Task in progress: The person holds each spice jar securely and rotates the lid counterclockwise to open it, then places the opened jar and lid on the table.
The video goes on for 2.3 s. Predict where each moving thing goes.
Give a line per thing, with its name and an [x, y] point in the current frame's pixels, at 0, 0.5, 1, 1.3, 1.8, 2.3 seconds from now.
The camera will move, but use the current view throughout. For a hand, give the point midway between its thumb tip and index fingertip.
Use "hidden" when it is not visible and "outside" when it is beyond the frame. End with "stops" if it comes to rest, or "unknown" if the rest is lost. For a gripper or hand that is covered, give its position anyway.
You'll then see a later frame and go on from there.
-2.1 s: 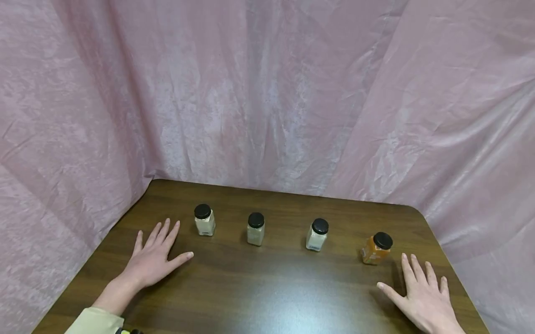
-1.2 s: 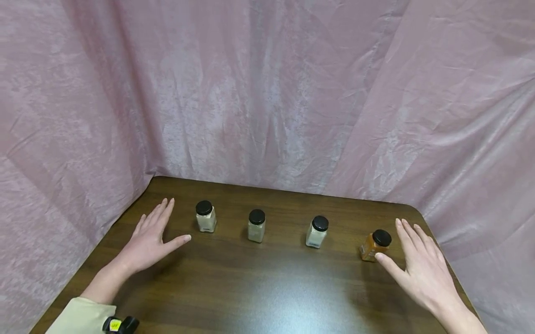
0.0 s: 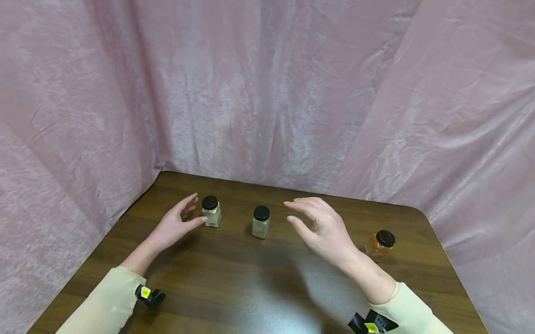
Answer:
right hand: [285, 211] [246, 201] [221, 205] [218, 208] [216, 203] [216, 200]

